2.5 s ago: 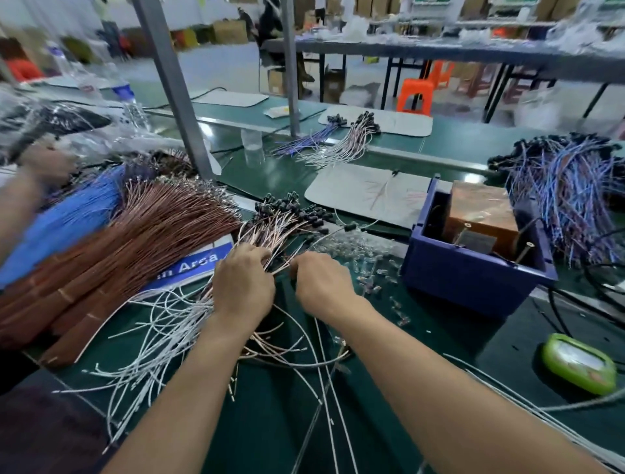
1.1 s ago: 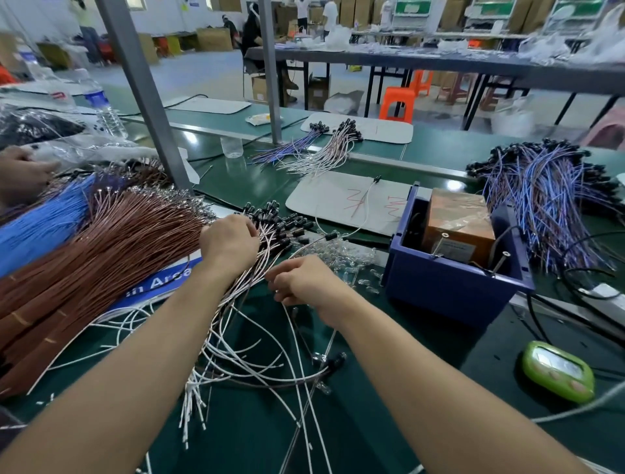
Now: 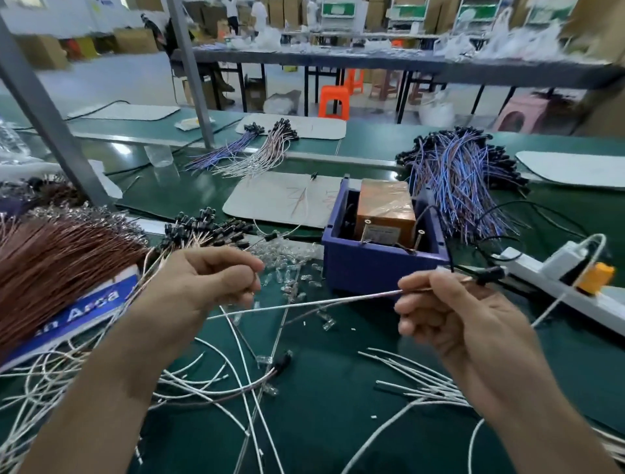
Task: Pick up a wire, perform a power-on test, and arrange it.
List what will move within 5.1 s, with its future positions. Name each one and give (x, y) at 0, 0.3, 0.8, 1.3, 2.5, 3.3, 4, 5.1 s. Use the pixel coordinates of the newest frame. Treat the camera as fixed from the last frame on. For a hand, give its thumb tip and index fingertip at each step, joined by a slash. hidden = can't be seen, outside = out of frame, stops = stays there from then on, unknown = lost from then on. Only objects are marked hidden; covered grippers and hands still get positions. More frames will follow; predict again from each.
white and brown wire with black connector: (361, 297) (383, 336) (396, 354) (366, 353) (370, 372) (370, 369) (394, 343) (390, 294)
left hand: (260, 287)/(259, 274) (379, 377)/(387, 365) (375, 313)/(387, 321) (396, 349)/(406, 352) (370, 325)/(367, 314) (274, 358)/(279, 354) (340, 324)/(340, 320) (336, 333)/(346, 318)
right hand: (435, 275)/(400, 289) (472, 324)/(442, 333) (447, 349)/(419, 347) (367, 341)/(358, 324) (379, 320)/(376, 338) (384, 329)/(376, 333) (390, 316)/(386, 338) (388, 348)/(376, 361)

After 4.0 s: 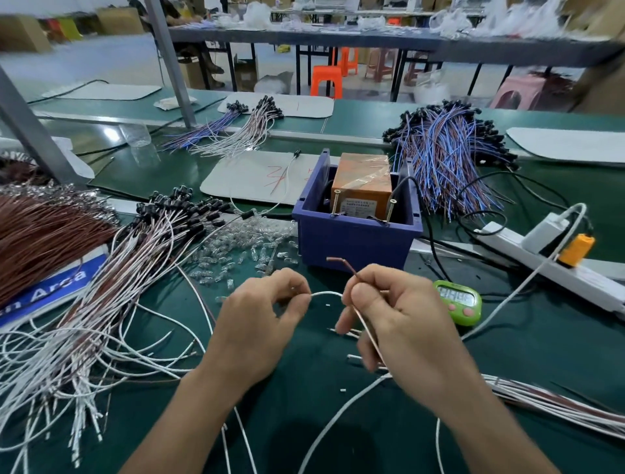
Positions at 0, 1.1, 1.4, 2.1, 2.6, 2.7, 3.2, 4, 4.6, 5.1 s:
white and brown wire with black connector: (359, 315) (359, 267) (354, 329) (338, 337) (338, 343) (336, 343) (337, 343) (345, 337) stops
left hand: (308, 298)/(307, 293) (306, 308)/(313, 291) (321, 325)/(329, 309) (306, 281)/(317, 293) (330, 309)/(335, 305) (329, 308)/(334, 303) (331, 323)/(330, 307) (313, 314)/(317, 298) (303, 308)/(312, 291) (310, 297)/(316, 293)
right hand: (354, 287)/(347, 308) (355, 321)/(342, 333) (331, 352)/(322, 366) (338, 343)/(330, 351) (338, 346)/(330, 355) (336, 348)/(328, 356) (337, 348)/(327, 352) (345, 326)/(337, 328) (341, 327)/(332, 330) (336, 322)/(328, 304)

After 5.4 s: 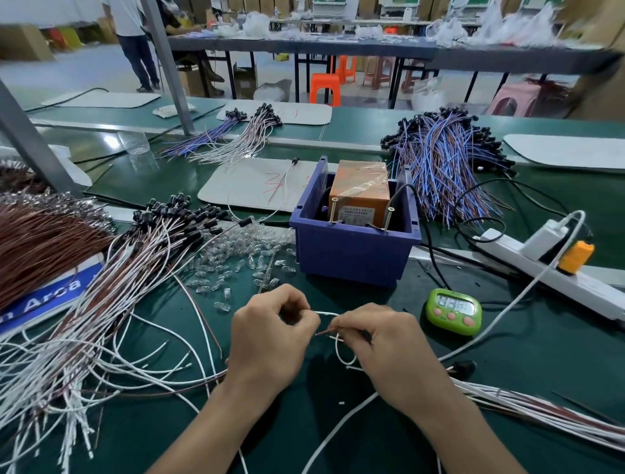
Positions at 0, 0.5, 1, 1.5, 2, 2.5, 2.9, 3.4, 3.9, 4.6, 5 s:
white and brown wire with black connector: (339, 342) (341, 333) (341, 338) (317, 336) (336, 343) (368, 328) (383, 323) (388, 318) (391, 311) stops
left hand: (307, 315)/(308, 315) (297, 300)/(305, 293) (332, 306)/(336, 300) (299, 288)/(308, 293) (264, 288)/(282, 279) (304, 234)/(299, 237) (313, 235)/(313, 251) (315, 241)/(315, 254) (317, 242)/(315, 241) (317, 243)/(315, 253) (317, 241)/(315, 240)
right hand: (338, 329)/(326, 327) (348, 324)/(337, 321) (341, 330)/(326, 322) (337, 330)/(328, 329) (390, 287)/(381, 278) (399, 284)/(406, 287) (401, 284)/(410, 284) (403, 259)/(412, 267) (409, 240)/(415, 247) (408, 234)/(413, 244) (410, 230)/(412, 241)

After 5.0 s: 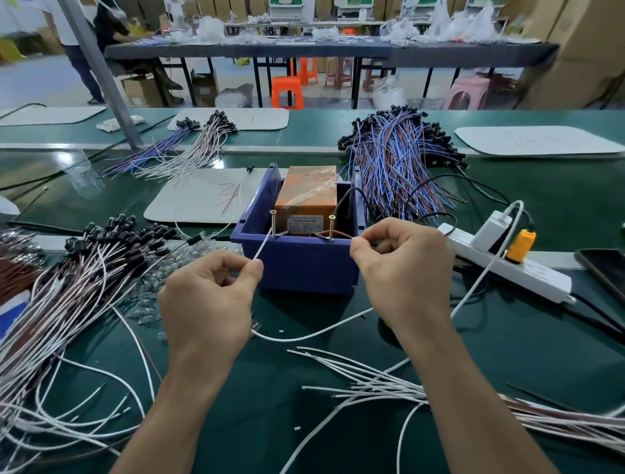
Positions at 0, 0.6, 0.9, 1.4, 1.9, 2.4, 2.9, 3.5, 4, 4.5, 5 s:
white and brown wire with black connector: (337, 324) (334, 331) (335, 334) (324, 338) (329, 333) (329, 338) (340, 332) (343, 332) (342, 330) (338, 332) (334, 333)
left hand: (260, 257)/(255, 257) (258, 253)/(251, 250) (251, 253)/(248, 261) (301, 278)/(298, 270) (300, 281)/(302, 279) (293, 275)/(293, 275) (244, 266)/(268, 279) (257, 273)/(275, 283) stops
right hand: (354, 237)/(358, 248) (352, 246)/(357, 260) (346, 255)/(352, 266) (324, 279)/(328, 282) (327, 280)/(331, 284) (325, 278)/(328, 279) (349, 259)/(354, 268) (356, 257)/(362, 267) (359, 249)/(367, 261) (357, 245)/(364, 259) (356, 244)/(366, 260)

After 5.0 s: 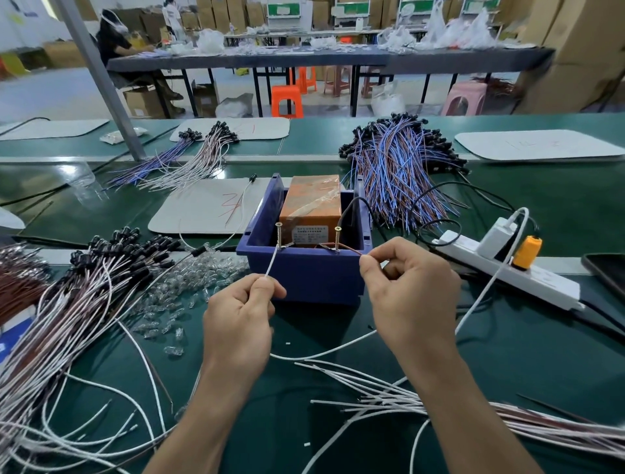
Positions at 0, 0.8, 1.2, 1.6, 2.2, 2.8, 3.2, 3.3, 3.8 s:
white and brown wire with black connector: (342, 346) (343, 340) (343, 339) (342, 340) (335, 358) (338, 359) (340, 355) (344, 346) (348, 348)
left hand: (263, 286)/(282, 298) (263, 284)/(282, 296) (263, 282)/(283, 296) (262, 284)/(283, 297) (298, 291)/(297, 276) (300, 290)/(304, 293) (277, 276)/(288, 279) (253, 271)/(279, 287) (263, 282)/(282, 298)
right hand: (362, 255)/(372, 271) (363, 256)/(370, 263) (364, 251)/(370, 260) (363, 253)/(370, 262) (335, 292)/(335, 282) (335, 293)/(331, 290) (345, 282)/(345, 289) (357, 271)/(358, 278) (361, 265)/(366, 268)

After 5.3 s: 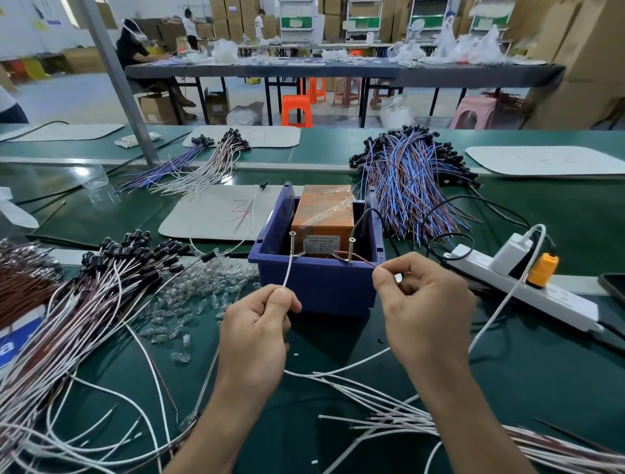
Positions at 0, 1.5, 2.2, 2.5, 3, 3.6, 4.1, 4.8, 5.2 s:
white and brown wire with black connector: (355, 364) (351, 363) (342, 375) (320, 432) (285, 406) (276, 354) (265, 337) (271, 349) (408, 343)
left hand: (283, 295)/(297, 315) (279, 293)/(299, 316) (271, 305)/(282, 323) (295, 306)/(309, 310) (179, 286)/(173, 298) (107, 293)/(108, 290) (100, 289)/(122, 275) (105, 299)/(132, 270) (182, 326)/(208, 298)
right hand: (377, 269)/(381, 284) (379, 265)/(379, 270) (360, 283)/(366, 282) (306, 318)/(300, 324) (309, 393)/(306, 369) (358, 356)/(341, 358) (349, 343)/(340, 345) (348, 352)/(333, 350) (374, 424)/(390, 433)

